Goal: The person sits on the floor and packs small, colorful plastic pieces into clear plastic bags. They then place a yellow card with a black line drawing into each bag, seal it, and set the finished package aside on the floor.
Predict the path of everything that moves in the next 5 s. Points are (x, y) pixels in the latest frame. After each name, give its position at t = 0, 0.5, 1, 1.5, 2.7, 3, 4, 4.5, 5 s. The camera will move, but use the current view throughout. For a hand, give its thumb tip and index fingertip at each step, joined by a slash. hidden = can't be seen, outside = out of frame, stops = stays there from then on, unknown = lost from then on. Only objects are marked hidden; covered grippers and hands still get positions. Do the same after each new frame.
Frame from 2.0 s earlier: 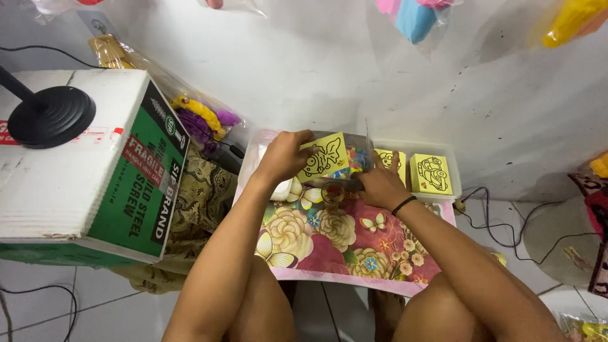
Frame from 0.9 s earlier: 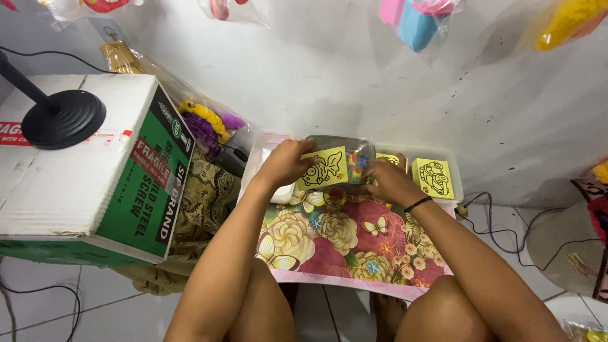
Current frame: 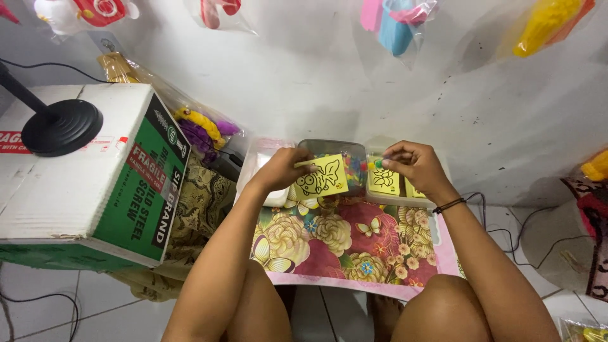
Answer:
yellow fish card in clear bag: (323, 177) (336, 182) (342, 186) (351, 168) (351, 169) (351, 169) (317, 137) (320, 156) (322, 157)
small colorful plastic pieces: (369, 165) (349, 178) (348, 189) (354, 175) (350, 181) (350, 182) (318, 152) hidden hidden
left hand: (313, 169)/(312, 166) (329, 176)/(328, 173) (339, 180)/(337, 174) (338, 179)/(338, 170) (341, 181)/(341, 176) (341, 181)/(340, 175) (316, 147)/(313, 146) (309, 166)/(307, 163) (312, 170)/(308, 161)
right hand: (385, 164)/(384, 153) (368, 176)/(368, 166) (356, 194)/(357, 190) (365, 180)/(372, 179) (360, 182)/(367, 174) (362, 179)/(361, 150) (376, 151)/(365, 170) (346, 210)/(336, 202) (344, 205)/(341, 203)

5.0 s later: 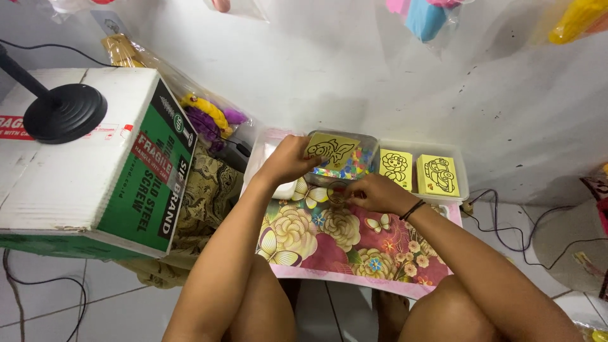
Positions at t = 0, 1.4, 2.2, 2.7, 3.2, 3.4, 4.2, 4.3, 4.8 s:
yellow fish card in clear bag: (332, 151) (337, 154) (338, 154) (338, 153) (336, 152) (338, 153) (360, 163) (367, 165) (381, 165)
small colorful plastic pieces: hidden hidden hidden hidden hidden hidden (355, 178) (361, 181) (371, 180)
left hand: (321, 164)/(317, 155) (327, 164)/(323, 153) (327, 164)/(323, 153) (326, 163)/(323, 154) (324, 164)/(321, 158) (327, 163)/(325, 158) (355, 174)/(349, 166) (361, 176)/(355, 164) (375, 174)/(367, 159)
right hand: (352, 201)/(349, 199) (344, 224)/(347, 222) (354, 231)/(357, 229) (353, 228)/(355, 225) (357, 226)/(360, 222) (365, 222)/(365, 220) (409, 158)/(412, 149) (408, 160)/(414, 153) (424, 162)/(427, 151)

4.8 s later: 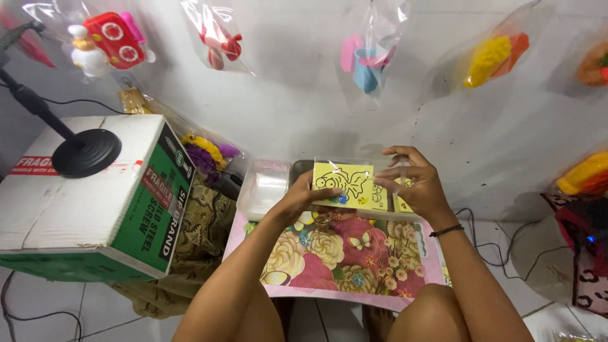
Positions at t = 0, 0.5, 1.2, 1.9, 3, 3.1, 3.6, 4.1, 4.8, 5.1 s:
yellow fish card in clear bag: (344, 185) (352, 185) (339, 184) (344, 185) (344, 184) (345, 184) (336, 170) (356, 179) (357, 192) (356, 193)
small colorful plastic pieces: (338, 199) (342, 198) (333, 198) (342, 201) (340, 199) (341, 200) (335, 187) (365, 193) (369, 203) (368, 205)
left hand: (340, 194)/(334, 182) (342, 178)/(339, 181) (336, 173)/(327, 182) (342, 175)/(337, 183) (338, 171)/(337, 180) (337, 173)/(336, 182) (328, 162)/(330, 171) (333, 168)/(318, 157) (338, 205)/(332, 166) (340, 205)/(331, 166)
right hand: (377, 180)/(378, 171) (366, 181)/(367, 178) (369, 179)/(368, 171) (355, 175)/(356, 169) (374, 162)/(358, 168) (370, 164)/(354, 172) (417, 153)/(403, 136) (377, 167)/(412, 133) (373, 176)/(398, 134) (371, 177)/(393, 135)

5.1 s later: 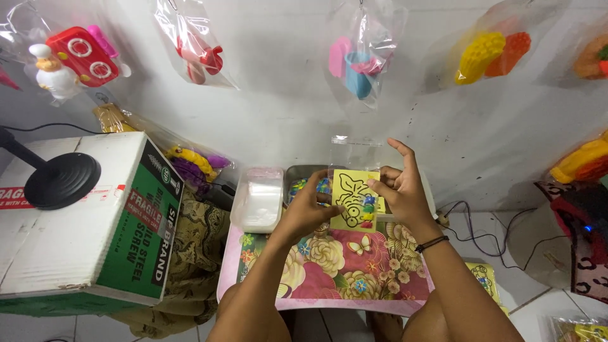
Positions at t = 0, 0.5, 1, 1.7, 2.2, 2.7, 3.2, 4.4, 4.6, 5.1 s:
yellow fish card in clear bag: (355, 199) (353, 201) (354, 199) (350, 196) (348, 190) (349, 194) (355, 189) (355, 190) (400, 176) (528, 253)
small colorful plastic pieces: (368, 211) (365, 212) (366, 210) (363, 205) (361, 196) (362, 205) (364, 202) (369, 199) (409, 186) (526, 271)
left hand: (340, 212)/(328, 172) (339, 202)/(327, 173) (338, 189)/(322, 162) (323, 175)/(328, 161) (322, 174)/(325, 173) (323, 178)/(323, 164) (331, 195)/(325, 158) (329, 180)/(320, 160) (321, 177)/(316, 159) (341, 205)/(345, 187)
right hand: (370, 183)/(390, 139) (369, 184)/(386, 141) (371, 183)/(389, 139) (369, 182)/(377, 147) (367, 180)/(366, 172) (371, 175)/(369, 171) (381, 170)/(378, 167) (369, 180)/(386, 140) (413, 167)/(435, 134) (543, 255)/(562, 247)

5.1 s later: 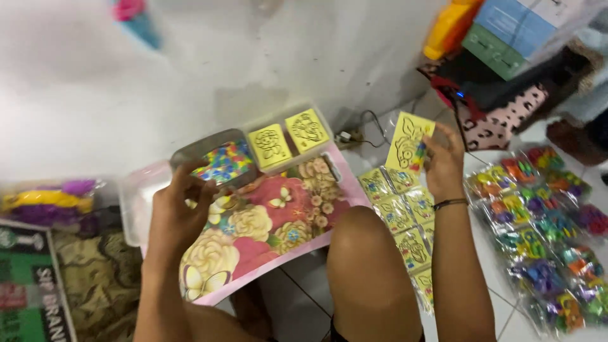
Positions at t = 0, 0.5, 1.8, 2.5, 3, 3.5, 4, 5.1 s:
yellow fish card in clear bag: (410, 143) (393, 222) (383, 202) (382, 199) (394, 207) hidden hidden hidden
small colorful plastic pieces: (419, 157) (404, 232) hidden hidden hidden hidden hidden hidden
left hand: (211, 184)/(206, 164) (220, 209)/(213, 195) (222, 213)/(219, 196) (223, 215)/(223, 200) (223, 210)/(223, 194) (211, 200)/(212, 189) (184, 198)/(188, 192) (165, 223)/(167, 216)
right hand: (426, 137)/(438, 122) (406, 218)/(411, 213) (378, 211)/(383, 199) (388, 208)/(390, 193) (395, 144)/(394, 139) (279, 166)/(271, 151) (271, 206)/(239, 201) (261, 221)/(280, 215)

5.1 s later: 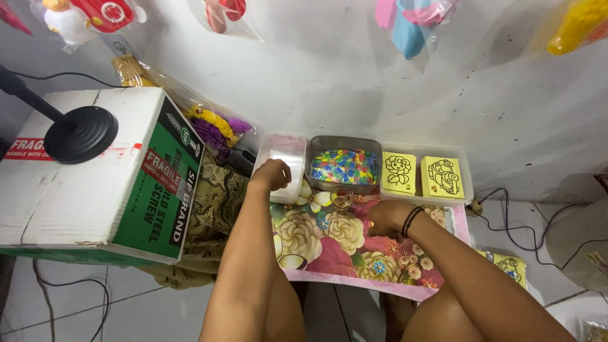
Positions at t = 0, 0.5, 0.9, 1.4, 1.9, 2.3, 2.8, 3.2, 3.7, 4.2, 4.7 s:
empty clear plastic bag: (287, 163) (286, 165) (316, 175) (343, 164) (357, 168) (366, 182) (352, 185) (354, 187) stops
yellow car drawing card: (444, 177) (444, 177) (444, 177) (444, 177) (444, 177) (444, 177) (444, 177) (444, 177) (438, 176) (402, 167) (404, 171)
left hand: (284, 187)/(289, 182) (284, 173)/(288, 165) (312, 173)/(321, 174) (328, 152)/(335, 149) (329, 174)/(330, 153) (354, 193)/(356, 190) (343, 190)/(338, 183) (339, 189)/(336, 183) (336, 189)/(333, 182) (340, 190)/(335, 183) (340, 192)/(334, 183)
right hand: (371, 236)/(393, 242) (371, 234)/(391, 239) (356, 192)/(349, 148) (364, 182)/(369, 179) (394, 162)/(392, 158) (378, 176)/(375, 170) (417, 163)/(413, 154) (419, 192)/(417, 183) (450, 171)/(451, 168) (430, 162)/(412, 157) (415, 165)/(411, 139)

